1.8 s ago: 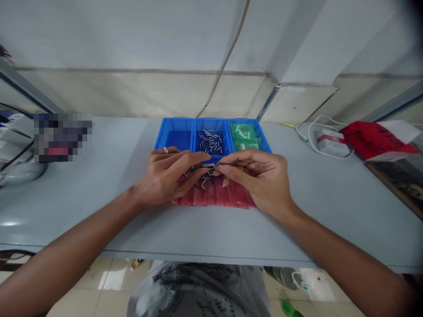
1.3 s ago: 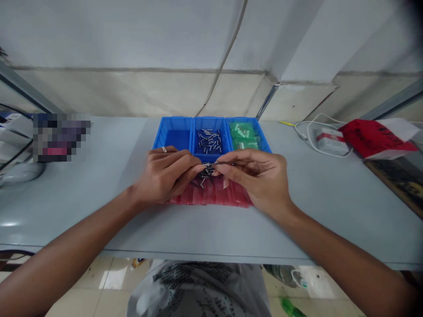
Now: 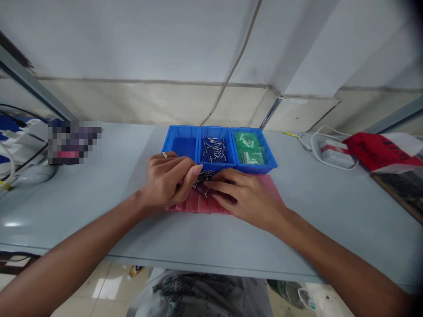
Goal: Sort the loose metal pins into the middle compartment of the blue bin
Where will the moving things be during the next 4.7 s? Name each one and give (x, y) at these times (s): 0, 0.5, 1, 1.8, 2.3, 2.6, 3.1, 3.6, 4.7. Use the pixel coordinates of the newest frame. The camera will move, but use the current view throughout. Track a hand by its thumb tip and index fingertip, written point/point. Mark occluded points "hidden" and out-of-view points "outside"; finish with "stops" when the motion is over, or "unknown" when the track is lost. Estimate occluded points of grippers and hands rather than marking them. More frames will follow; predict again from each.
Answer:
left hand: (196, 168)/(192, 180) (199, 170)/(191, 182) (211, 183)/(211, 177) (209, 179)/(206, 175) (213, 184)/(205, 177) (211, 179)/(205, 177) (203, 176)/(196, 181) (196, 166)/(192, 178) (206, 180)/(213, 180)
right hand: (215, 193)/(204, 187) (218, 187)/(206, 186) (224, 180)/(223, 176) (228, 178)/(231, 171) (227, 180)/(230, 173) (227, 181)/(230, 173) (228, 176)/(230, 169) (216, 195)/(207, 187) (221, 184)/(221, 161)

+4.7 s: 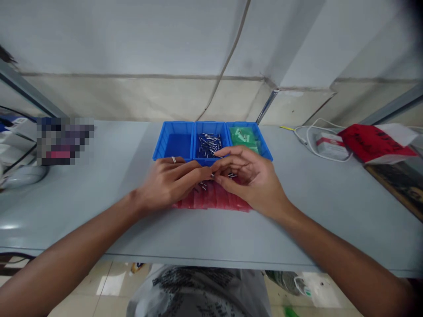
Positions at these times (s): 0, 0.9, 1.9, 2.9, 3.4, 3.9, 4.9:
left hand: (201, 176)/(207, 175) (201, 171)/(202, 168) (202, 171)/(199, 169) (194, 168)/(183, 182) (207, 175)/(203, 168) (204, 171)/(199, 168) (204, 173)/(199, 168)
right hand: (216, 178)/(215, 155) (222, 171)/(224, 166) (223, 172)/(225, 164) (213, 181)/(202, 181) (222, 172)/(221, 167) stops

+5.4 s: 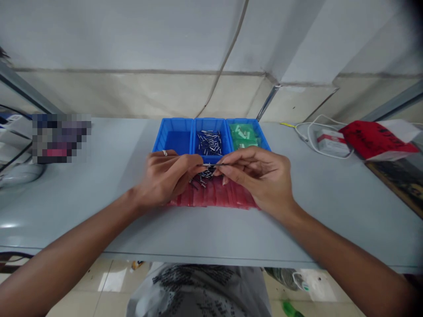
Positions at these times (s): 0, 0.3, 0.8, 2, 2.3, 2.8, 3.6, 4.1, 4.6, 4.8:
left hand: (202, 167)/(199, 166) (205, 169)/(198, 172) (197, 165)/(187, 174) (193, 160)/(202, 156) (194, 160)/(201, 157) (188, 149)/(195, 144) (201, 168)/(202, 159) (199, 167)/(202, 165) (203, 170)/(200, 163) (201, 170)/(202, 166)
right hand: (222, 170)/(224, 164) (223, 171)/(225, 163) (237, 151)/(234, 135) (222, 169)/(211, 169) (222, 171)/(211, 170) (220, 176)/(209, 176) (226, 167)/(227, 160) (224, 169)/(228, 163) stops

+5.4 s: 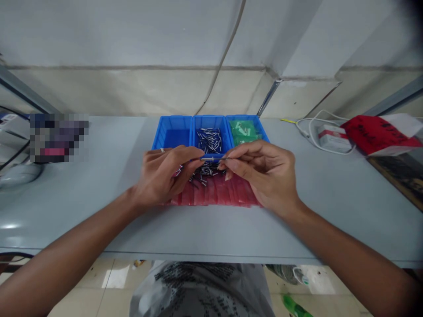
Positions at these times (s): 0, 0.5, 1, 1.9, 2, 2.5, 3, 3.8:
small metal pin: hidden hidden hidden (218, 160) (215, 161) (213, 161) (211, 161) (209, 163)
left hand: (199, 162)/(200, 156) (190, 154)/(189, 164) (194, 158)/(186, 172) (201, 165)/(200, 167) (208, 173)/(211, 164) (203, 172)/(212, 168) (204, 166)/(203, 159) (204, 168)/(201, 164)
right hand: (227, 163)/(231, 157) (235, 149)/(232, 128) (203, 189)/(194, 182) (221, 162)/(211, 148) (218, 166)/(210, 146) (212, 175)/(217, 165) (223, 166)/(225, 159) (223, 167)/(225, 161)

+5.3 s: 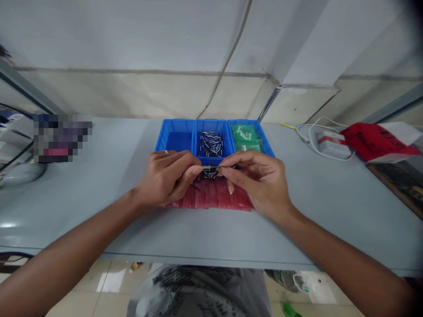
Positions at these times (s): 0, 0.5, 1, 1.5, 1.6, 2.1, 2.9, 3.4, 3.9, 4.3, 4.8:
small metal pin: hidden hidden hidden (216, 162) (216, 161) (214, 174) (213, 167) (212, 167) (211, 168) (212, 168) hidden
left hand: (202, 168)/(198, 172) (195, 160)/(196, 169) (196, 161)/(194, 170) (207, 170)/(207, 163) (208, 171)/(208, 163) (204, 174)/(207, 174) (203, 169)/(202, 168) (205, 171)/(202, 169) (205, 170)/(200, 165) (206, 174)/(201, 174) (198, 166)/(196, 171)
right hand: (224, 170)/(225, 164) (217, 182)/(203, 177) (222, 171)/(212, 172) (225, 165)/(220, 163) (227, 163)/(223, 154) (217, 179)/(219, 152) (225, 171)/(229, 164) (225, 171)/(229, 164) (226, 171)/(230, 164) (224, 173)/(229, 165) (222, 172)/(211, 167)

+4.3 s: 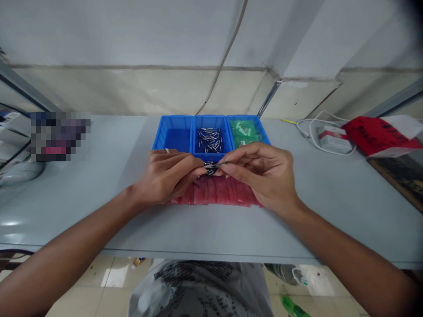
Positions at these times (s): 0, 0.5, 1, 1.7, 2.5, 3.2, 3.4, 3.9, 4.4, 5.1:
left hand: (204, 171)/(200, 170) (196, 163)/(194, 168) (199, 164)/(194, 171) (206, 174)/(209, 165) (204, 169)/(201, 166) (203, 171)/(201, 165) (203, 168)/(201, 166) (204, 168)/(200, 163) (203, 169)/(198, 170) (197, 160)/(191, 168)
right hand: (222, 169)/(227, 161) (221, 169)/(210, 164) (221, 171)/(207, 168) (217, 170)/(215, 144) (225, 167)/(227, 160) (225, 169)/(229, 162) (226, 169)/(230, 163) (227, 168)/(231, 162) (226, 168)/(229, 161) (222, 174)/(206, 170)

